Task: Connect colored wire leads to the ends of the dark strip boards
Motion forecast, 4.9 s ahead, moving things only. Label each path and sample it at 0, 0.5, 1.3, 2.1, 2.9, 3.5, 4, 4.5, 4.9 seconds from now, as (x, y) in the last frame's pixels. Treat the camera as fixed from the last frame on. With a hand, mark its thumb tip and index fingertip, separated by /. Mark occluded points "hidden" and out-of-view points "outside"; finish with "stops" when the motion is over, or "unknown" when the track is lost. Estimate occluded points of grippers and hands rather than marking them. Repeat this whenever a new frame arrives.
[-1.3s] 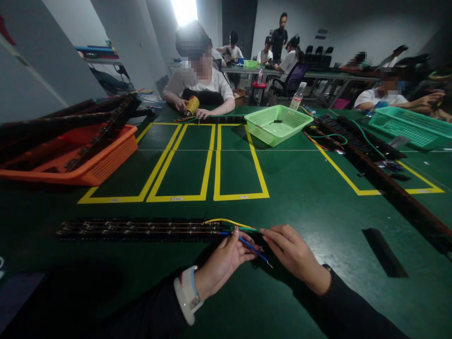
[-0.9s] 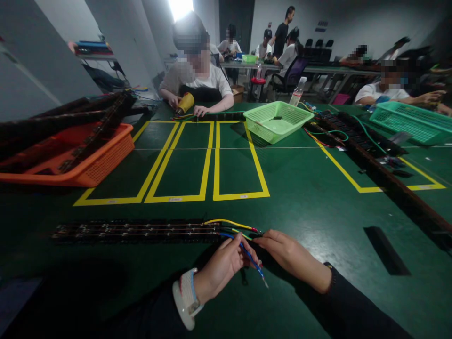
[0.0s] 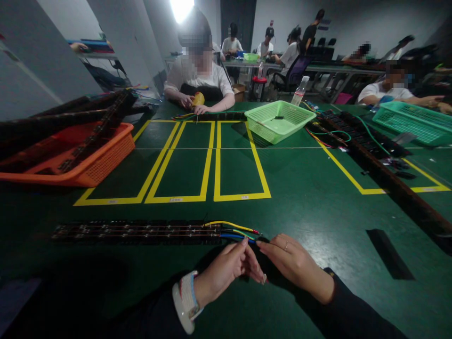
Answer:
left hand: (249, 237)/(258, 263) (249, 240)/(258, 267) (249, 240)/(258, 267) (238, 237)/(243, 237) (239, 232)/(251, 234) (243, 237)/(249, 235) (244, 236)/(251, 242) stops
right hand: (269, 254)/(259, 247) (274, 249)/(256, 235) (259, 224)/(243, 221) (245, 239)/(236, 230) (256, 256)/(255, 250) (261, 237)/(252, 231) (257, 228)/(243, 224) (255, 245)/(257, 244) (260, 260)/(249, 247)

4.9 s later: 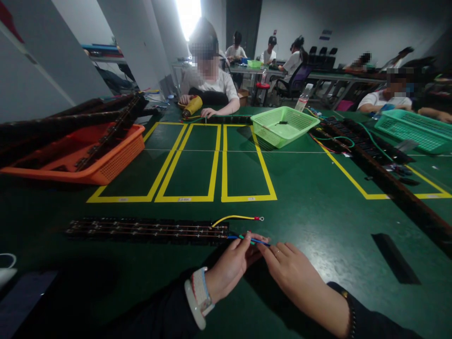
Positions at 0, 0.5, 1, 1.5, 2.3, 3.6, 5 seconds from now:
dark strip board with colored wire leads: (150, 231) (150, 230) (149, 222) (148, 222) (146, 225) (145, 234) (143, 239)
left hand: (252, 234)/(261, 239) (253, 235)/(260, 240) (245, 226)/(256, 233) (246, 225)/(252, 231) (251, 232)/(259, 241) (242, 225)/(254, 233) (243, 226)/(254, 235)
right hand: (269, 260)/(258, 247) (277, 235)/(262, 222) (269, 225)/(257, 216) (258, 286)/(246, 253) (258, 229)/(252, 223) (245, 224)/(246, 227) (253, 218)/(249, 215)

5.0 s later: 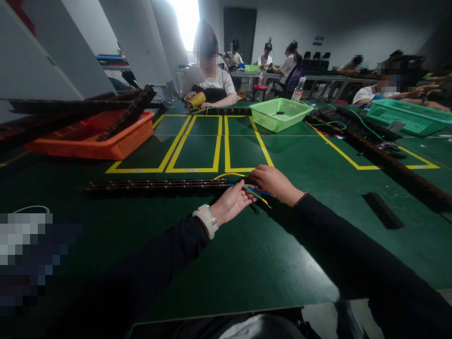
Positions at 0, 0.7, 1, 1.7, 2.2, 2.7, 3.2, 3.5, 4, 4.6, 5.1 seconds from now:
left hand: (245, 181)/(254, 186) (247, 179)/(254, 187) (248, 180)/(254, 187) (246, 182)/(253, 185) (253, 189)/(258, 193) (257, 189)/(262, 196) (249, 182)/(257, 188) (249, 183)/(258, 192) (251, 185)/(259, 190) (243, 181)/(246, 183) (241, 176)/(252, 184)
right hand: (254, 178)/(250, 177) (259, 186)/(259, 185) (264, 177)/(260, 178) (253, 198)/(253, 189) (262, 192)/(259, 197) (249, 187)/(242, 182) (252, 182)/(247, 184) (252, 182)/(245, 182) (251, 183)/(246, 184) (246, 188)/(252, 186) (254, 182)/(256, 183)

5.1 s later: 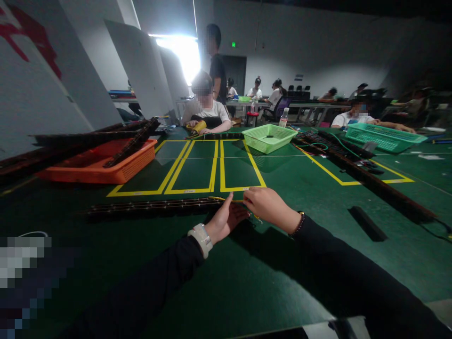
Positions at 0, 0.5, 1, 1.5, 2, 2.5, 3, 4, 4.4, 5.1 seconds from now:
left hand: (234, 196)/(244, 202) (239, 200)/(245, 204) (239, 201)/(245, 204) (239, 201)/(245, 204) (240, 201)/(244, 205) (236, 195)/(246, 206) (239, 201)/(245, 206) (247, 205)/(251, 212) (249, 206)/(252, 216) (250, 206)/(253, 216)
right hand: (245, 201)/(248, 201) (245, 197)/(243, 197) (245, 203)/(241, 199) (246, 193)/(245, 193) (250, 216)/(248, 211) (251, 199)/(252, 199) (252, 201)/(254, 203) (253, 206)/(249, 210) (253, 209)/(249, 212) (241, 204)/(237, 193)

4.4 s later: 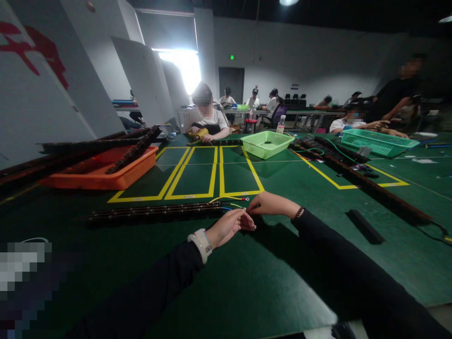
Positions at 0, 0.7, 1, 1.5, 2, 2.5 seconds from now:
dark strip board with colored wire leads: (158, 212) (161, 212) (161, 212) (163, 212) (168, 205) (254, 140)
left hand: (248, 210)/(251, 220) (249, 209)/(252, 220) (249, 211)/(252, 223) (252, 213)/(253, 233) (252, 217)/(248, 239) (252, 218)/(246, 240)
right hand: (252, 213)/(248, 216) (240, 209)/(236, 198) (239, 207)/(238, 205) (231, 213)/(228, 204) (216, 203)/(219, 194) (279, 143)/(285, 129)

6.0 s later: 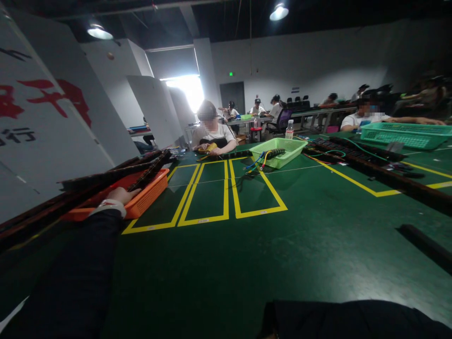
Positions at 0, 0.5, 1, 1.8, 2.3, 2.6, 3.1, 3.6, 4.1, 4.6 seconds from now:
dark strip board with colored wire leads: hidden (153, 165) (151, 169) (207, 266) (196, 262) (189, 260) (183, 260) (181, 262) (172, 267) (172, 269)

